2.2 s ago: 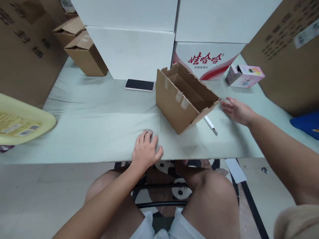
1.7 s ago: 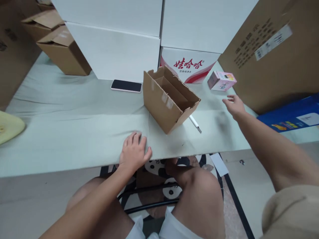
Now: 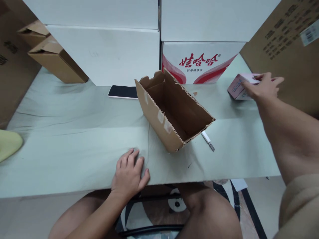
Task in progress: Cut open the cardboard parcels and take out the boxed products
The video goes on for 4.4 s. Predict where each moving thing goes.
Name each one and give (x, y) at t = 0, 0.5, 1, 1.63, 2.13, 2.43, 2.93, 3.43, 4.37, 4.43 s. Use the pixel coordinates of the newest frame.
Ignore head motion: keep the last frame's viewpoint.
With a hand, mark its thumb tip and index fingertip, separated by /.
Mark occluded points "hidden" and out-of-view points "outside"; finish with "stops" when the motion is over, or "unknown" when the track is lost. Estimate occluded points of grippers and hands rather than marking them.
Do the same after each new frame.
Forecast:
small pink product box: (244, 87) (243, 110) (240, 97) (237, 85) (232, 67) (232, 67) (232, 67) hidden hidden hidden
open cardboard box with torn edges: (172, 111) (172, 111) (172, 111) (172, 111) (172, 111) (172, 111) (169, 122) (245, 105) (244, 70) (244, 68)
left hand: (145, 167)/(142, 160) (146, 167)/(142, 161) (146, 167)/(143, 160) (145, 168)/(142, 161) (145, 168)/(143, 161) (147, 167)/(143, 160) (149, 166)/(145, 156) (150, 158)/(150, 144) stops

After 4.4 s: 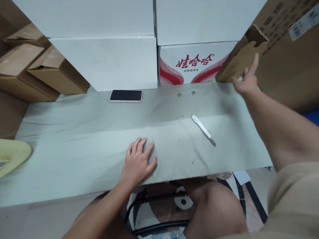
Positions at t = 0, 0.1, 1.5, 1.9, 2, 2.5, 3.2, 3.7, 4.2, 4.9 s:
cardboard parcel with three tape strips: (60, 72) (60, 72) hidden hidden hidden (105, 134) (135, 152) (147, 151) (150, 157) (149, 160)
white utility knife: (203, 130) (203, 130) (203, 130) (203, 130) (203, 130) (203, 130) (203, 130) (197, 127) (225, 128) (181, 218)

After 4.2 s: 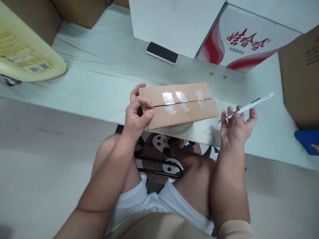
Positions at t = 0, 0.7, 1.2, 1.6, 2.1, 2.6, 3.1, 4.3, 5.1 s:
white utility knife: (248, 107) (244, 110) (222, 102) (235, 113) (239, 105) (240, 107) (252, 106) (273, 123) (233, 115)
left hand: (156, 114)/(146, 110) (157, 115)/(145, 113) (155, 115)/(143, 112) (156, 116)/(145, 112) (155, 115)/(143, 112) (157, 114)/(142, 111) (156, 114)/(144, 111) (155, 114)/(143, 111) (148, 114)/(136, 88)
right hand: (231, 113)/(245, 105) (213, 98)/(232, 106) (179, 94)/(188, 104) (207, 93)/(217, 103) (209, 100)/(218, 103) (203, 102)/(210, 103) (225, 103)/(235, 102) (244, 113)/(250, 114) (251, 113)/(224, 114)

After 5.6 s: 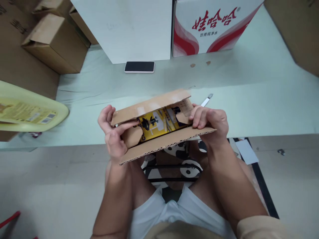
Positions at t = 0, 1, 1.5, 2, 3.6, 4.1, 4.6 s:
cardboard parcel with three tape strips: (157, 126) (155, 119) (156, 121) (148, 118) (150, 112) (156, 93) (121, 71)
yellow product box: (159, 123) (159, 123) (164, 125) hidden (162, 111) (160, 121) (157, 139)
right hand: (208, 109)/(199, 131) (187, 131)/(173, 126) (182, 155)/(190, 117) (173, 146)/(186, 98) (169, 141)/(182, 99) (154, 114)/(183, 87) (175, 110)/(161, 105)

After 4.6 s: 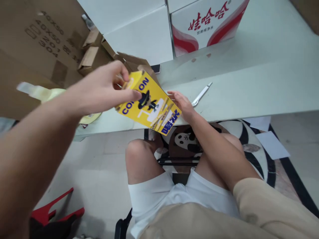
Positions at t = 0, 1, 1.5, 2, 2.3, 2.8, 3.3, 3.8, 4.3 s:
cardboard parcel with three tape strips: (137, 68) (137, 68) (137, 68) (137, 68) (137, 68) (137, 68) (137, 68) (137, 68) (144, 71)
yellow product box: (149, 103) (193, 162) (175, 101) (186, 68) (232, 82) (262, 45) (252, 6) (236, 12) (236, 12)
left hand: (139, 96)/(126, 84) (182, 176)/(175, 133) (141, 119)/(157, 80) (172, 107)/(183, 100) (172, 109)/(170, 99) (169, 112)/(169, 103) (166, 113)/(167, 105) (169, 112)/(169, 104) (168, 112)/(169, 104)
right hand: (170, 95)/(163, 95) (197, 174)/(204, 141) (181, 121)/(169, 87) (196, 91)/(188, 80) (242, 88)/(237, 91) (273, 38)/(267, 55) (242, 38)/(252, 27) (181, 78)/(178, 67) (156, 75)/(158, 71)

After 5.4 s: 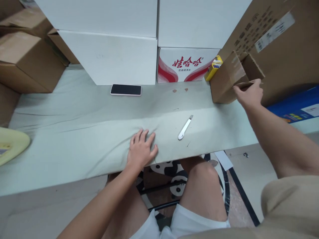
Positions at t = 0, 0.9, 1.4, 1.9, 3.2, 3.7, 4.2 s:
cardboard parcel with three tape strips: (235, 78) (232, 71) (232, 73) (222, 67) stops
cardboard parcel with clear tape: (30, 63) (30, 63) (30, 63) (30, 63) hidden (42, 85) (139, 115)
right hand: (234, 89)/(246, 84) (236, 87)/(243, 80) (227, 96)/(229, 95) (199, 97)/(203, 91) (175, 144)/(174, 135) (175, 142)/(174, 132) (176, 142)/(175, 131)

